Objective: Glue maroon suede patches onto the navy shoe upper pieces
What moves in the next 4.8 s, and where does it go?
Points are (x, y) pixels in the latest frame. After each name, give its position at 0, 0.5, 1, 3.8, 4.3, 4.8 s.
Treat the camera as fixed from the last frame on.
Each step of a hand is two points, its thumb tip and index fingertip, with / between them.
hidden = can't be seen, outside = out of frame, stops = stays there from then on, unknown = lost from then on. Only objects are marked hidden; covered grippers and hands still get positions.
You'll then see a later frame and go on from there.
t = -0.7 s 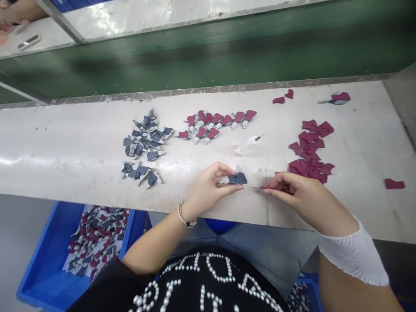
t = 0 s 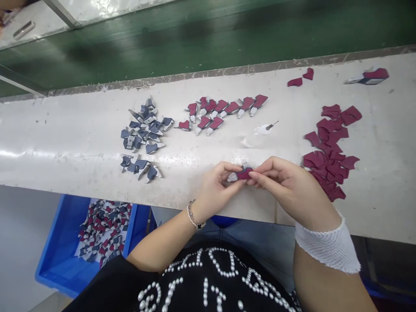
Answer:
right hand: (248, 171)/(253, 179) (249, 171)/(257, 179) (249, 169)/(246, 169) unknown

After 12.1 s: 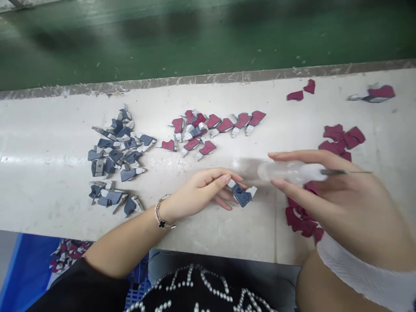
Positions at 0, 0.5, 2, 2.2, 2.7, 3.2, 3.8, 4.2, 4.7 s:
clear plastic glue bottle: (294, 172) (268, 161) stops
navy and grey shoe piece: (242, 194) (244, 192) (234, 181) (235, 182) (238, 183) (241, 192) (242, 191) (243, 206) (245, 208)
maroon suede patch: hidden hidden (235, 187) (238, 186) (242, 188) (244, 199) (243, 197) (244, 206) (245, 215)
left hand: (237, 175)/(245, 183) (245, 200)/(244, 181) (239, 193)/(237, 181) (243, 196)/(240, 183) (245, 200)/(244, 184) (248, 211)/(250, 194) (243, 209)/(243, 191) (241, 214)/(238, 211) (252, 229)/(239, 217)
right hand: (268, 172)/(269, 156) (277, 193)/(288, 182) (240, 188)/(246, 193) (241, 185)/(249, 190) (251, 185)/(249, 179) (248, 187)/(257, 204) (249, 195)/(249, 197) (248, 213)/(243, 208) (249, 219)/(250, 220)

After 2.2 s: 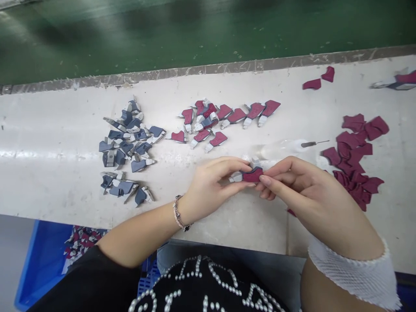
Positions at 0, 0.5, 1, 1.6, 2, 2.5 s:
navy and grey shoe piece: (249, 172) (252, 173) (256, 182) (257, 181) (256, 196) (258, 199)
maroon suede patch: (252, 176) (256, 178) (259, 189) (258, 186) (258, 196) (258, 205)
left hand: (257, 186)/(254, 173) (260, 190)/(259, 174) (263, 201)/(266, 184) (257, 198)/(259, 180) (254, 205)/(250, 201) (266, 219)/(251, 208)
right hand: (257, 174)/(264, 180) (267, 174)/(263, 170) (264, 176)/(271, 194) (264, 185)/(263, 187) (263, 203)/(256, 199) (264, 209)/(264, 211)

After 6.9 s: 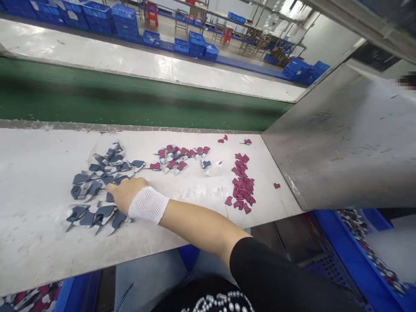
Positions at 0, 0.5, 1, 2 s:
navy and grey shoe piece: (110, 197) (164, 196) (198, 192) (199, 174)
right hand: (111, 205)/(113, 192) (160, 203)/(161, 192) (193, 197)/(196, 193) (210, 191)/(207, 184)

